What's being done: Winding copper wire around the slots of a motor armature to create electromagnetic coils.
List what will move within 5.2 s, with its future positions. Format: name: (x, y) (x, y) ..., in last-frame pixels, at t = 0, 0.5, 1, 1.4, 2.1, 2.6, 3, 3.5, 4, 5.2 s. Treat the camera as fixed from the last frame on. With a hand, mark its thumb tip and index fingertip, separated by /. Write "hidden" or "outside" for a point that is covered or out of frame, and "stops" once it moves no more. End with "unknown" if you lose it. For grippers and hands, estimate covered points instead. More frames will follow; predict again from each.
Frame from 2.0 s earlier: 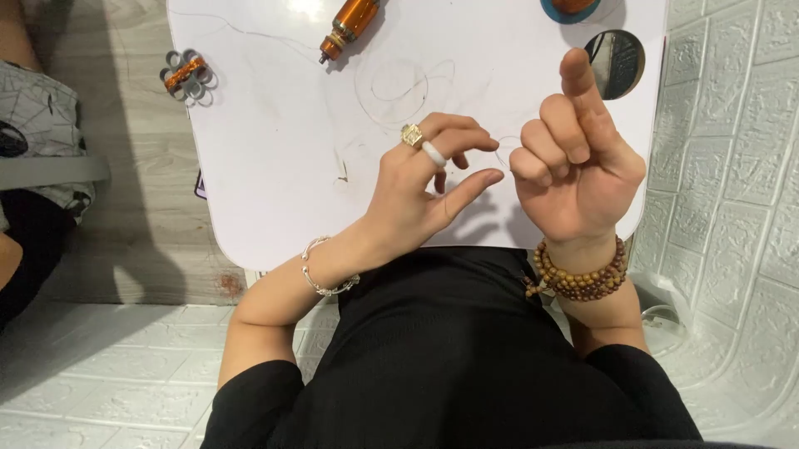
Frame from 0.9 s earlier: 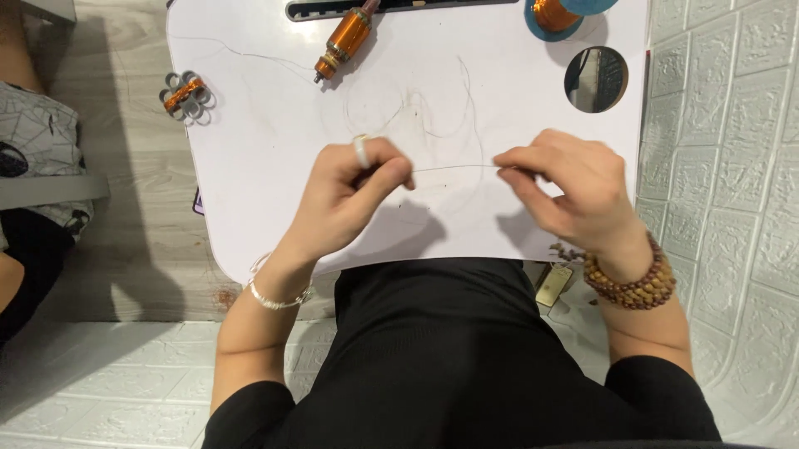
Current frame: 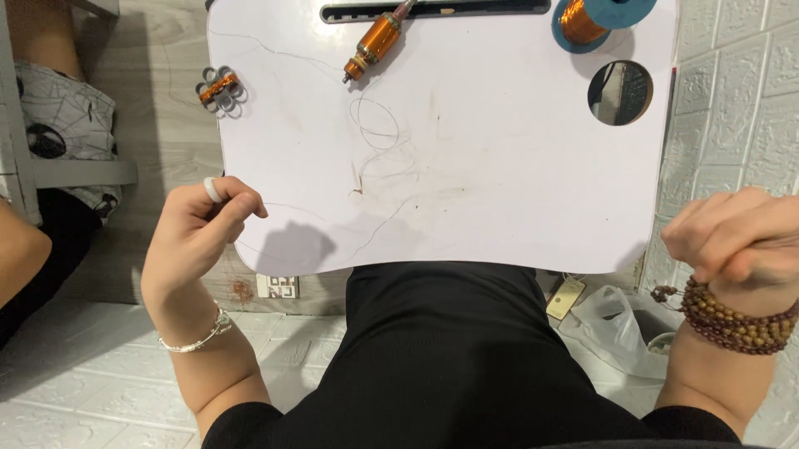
thin copper wire strand: (387, 206) (420, 189) (426, 144) (543, 161) (506, 154) (506, 141) (501, 151) (494, 155) (508, 166) (421, 152)
left hand: (251, 196)/(258, 219) (301, 198)/(304, 217) (333, 179)/(340, 174) (527, 169)/(544, 162) (501, 152)/(502, 143) (475, 136)/(481, 119) (500, 180)/(508, 174) (496, 175)/(502, 176) (500, 150)/(510, 152) (431, 200)/(438, 197)
right hand: (731, 276)/(699, 279) outside (620, 135)/(611, 141) (544, 190)/(544, 185) (512, 165)/(510, 168) (515, 172)/(511, 172) (503, 184)/(498, 182) (507, 195)/(493, 187) (513, 196)/(493, 201) (455, 182)/(453, 178)

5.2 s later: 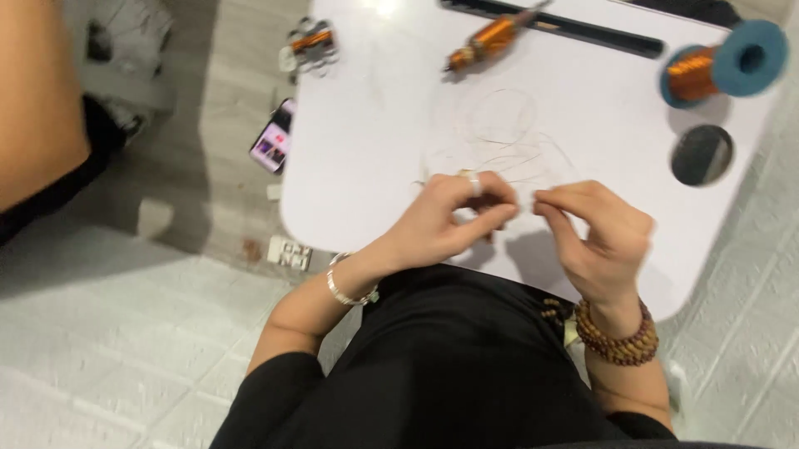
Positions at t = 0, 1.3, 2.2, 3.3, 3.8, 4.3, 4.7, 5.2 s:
thin copper wire strand: (512, 162) (505, 178) (507, 151) (500, 144) (493, 149) (478, 132) (539, 37) outside
blue-handled scissors: hidden hidden (156, 89) (156, 89) (177, 113) outside outside hidden
smartphone: (273, 137) (273, 137) (273, 137) (225, 147) (225, 153) stops
left hand: (513, 213)/(520, 211) (506, 190)/(507, 186) (286, 88)/(271, 59) (247, 166)/(220, 168) (294, 149)/(265, 154) (229, 114)/(247, 126) outside/(529, 26) outside
right hand: (534, 200)/(536, 196) (513, 197)/(505, 186) (549, 114)/(546, 121) (534, 113)/(533, 120) (529, 113)/(530, 119) (543, 85)/(546, 91) (550, 13)/(558, 22) (563, 41)/(565, 25)

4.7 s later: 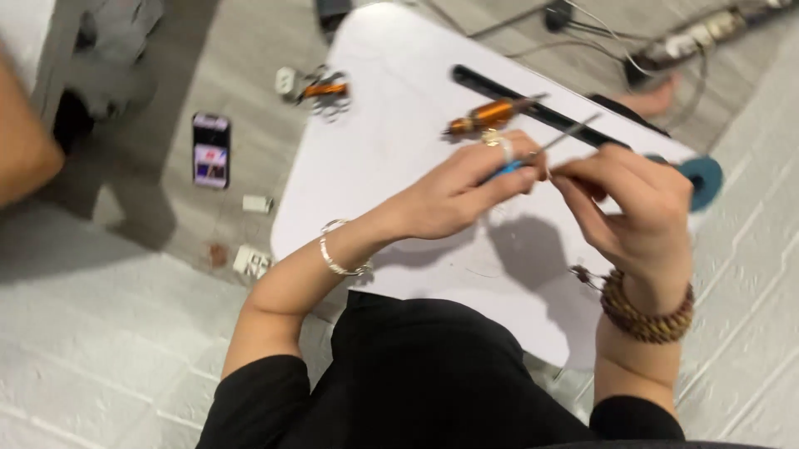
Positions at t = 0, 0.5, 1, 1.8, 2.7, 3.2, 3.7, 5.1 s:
thin copper wire strand: (544, 181) (577, 158) (623, 171) (654, 183) (648, 169) (564, 235) (601, 275) (591, 215)
blue-handled scissors: (534, 155) (655, 87) (790, 210) (711, 262) (653, 262) (595, 283) (623, 288) (623, 288)
left hand: (533, 173)/(541, 186) (556, 155)/(590, 142) (607, 176)/(638, 155) (652, 219)/(675, 221) (650, 221)/(660, 211) (332, 359)/(402, 320) (749, 380)/outside outside/(790, 259)
right hand: (557, 166)/(562, 175) (563, 192)/(567, 181) (585, 234)/(596, 222) (576, 277)/(595, 245) (597, 266)/(609, 266) (593, 305)/(607, 311) (651, 311)/(648, 293) (601, 285)/(607, 283)

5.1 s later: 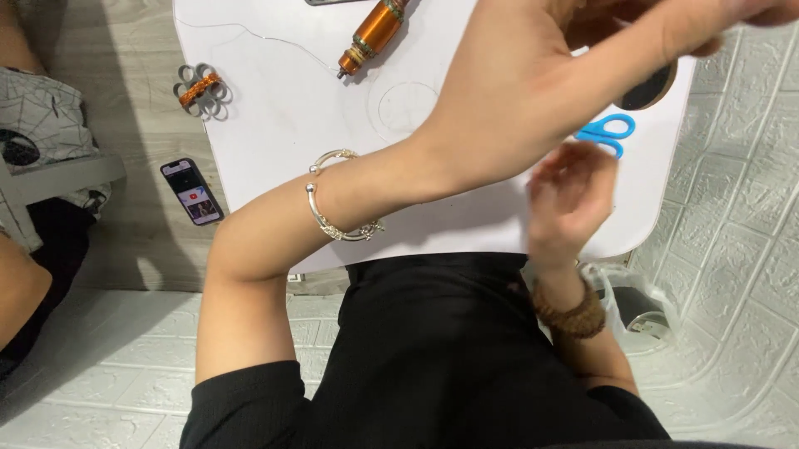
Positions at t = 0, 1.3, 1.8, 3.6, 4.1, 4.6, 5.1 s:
copper-wound motor armature: (378, 27) (378, 27) (378, 27) outside outside outside outside
thin copper wire strand: (406, 110) (417, 114) (558, 93) (479, 8) (473, 68) (469, 100) (457, 64)
left hand: (703, 41)/(697, 30) (657, 127)/(695, 60) (580, 18)/outside outside outside outside outside
right hand: (555, 166)/(572, 158) (603, 143)/(579, 145) (592, 107)/(576, 106) outside unknown

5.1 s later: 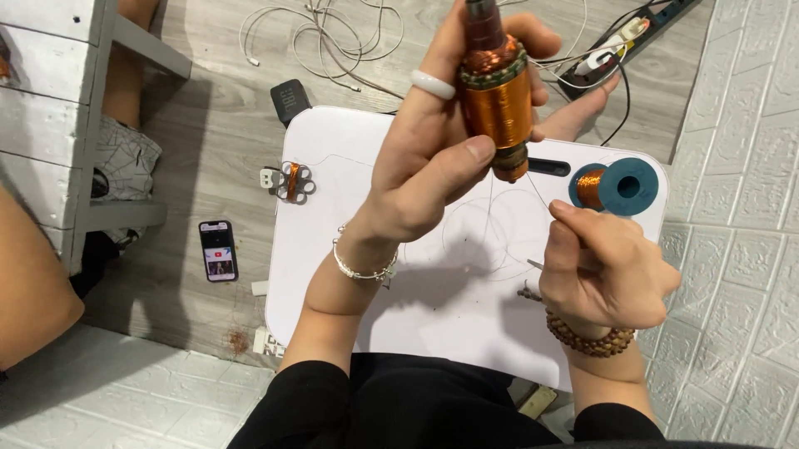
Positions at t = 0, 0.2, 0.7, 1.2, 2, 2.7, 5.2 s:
copper-wound motor armature: (497, 97) (507, 96) (503, 93) (528, 105) (527, 105) (529, 113) (401, 112)
thin copper wire strand: (499, 231) (487, 232) (475, 241) (488, 231) (498, 226) (500, 233) hidden
left hand: (488, 142)/outside (500, 132)/(509, 0) (499, 115)/outside (524, 125)/(533, 7) (519, 127)/(523, 9) (518, 139)/(525, 21) (392, 118)/(370, 125)
right hand: (566, 217)/(568, 208) (565, 216)/(567, 204) (565, 195)/(559, 187) (529, 177)/(562, 155) (531, 179)/(527, 174) (535, 173)/(538, 168) unknown

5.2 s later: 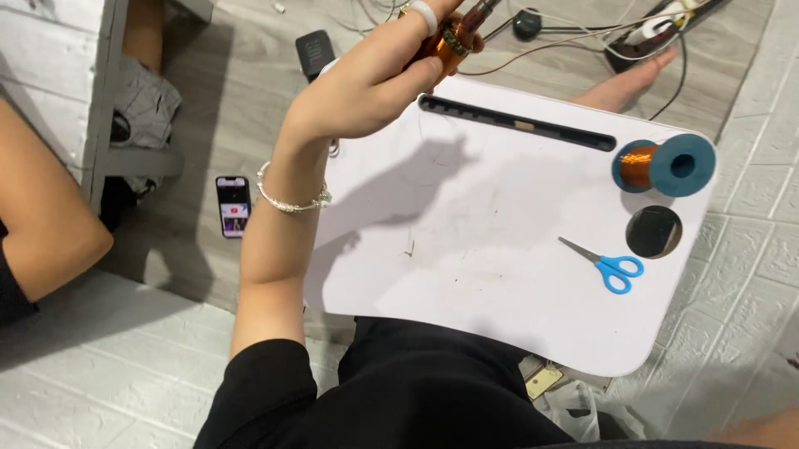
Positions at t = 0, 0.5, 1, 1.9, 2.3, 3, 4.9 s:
copper-wound motor armature: (449, 46) (395, 84) (439, 118) (477, 140) (464, 140) (468, 133) (468, 171)
thin copper wire strand: hidden hidden (475, 167) (475, 225) (476, 221) (476, 223) hidden
left hand: (436, 56)/(411, 61) (378, 92)/(391, 90) (433, 117)/(472, 60) (475, 154)/(492, 76) (476, 167)/(461, 67) (477, 156)/(463, 59) (452, 196)/(499, 116)

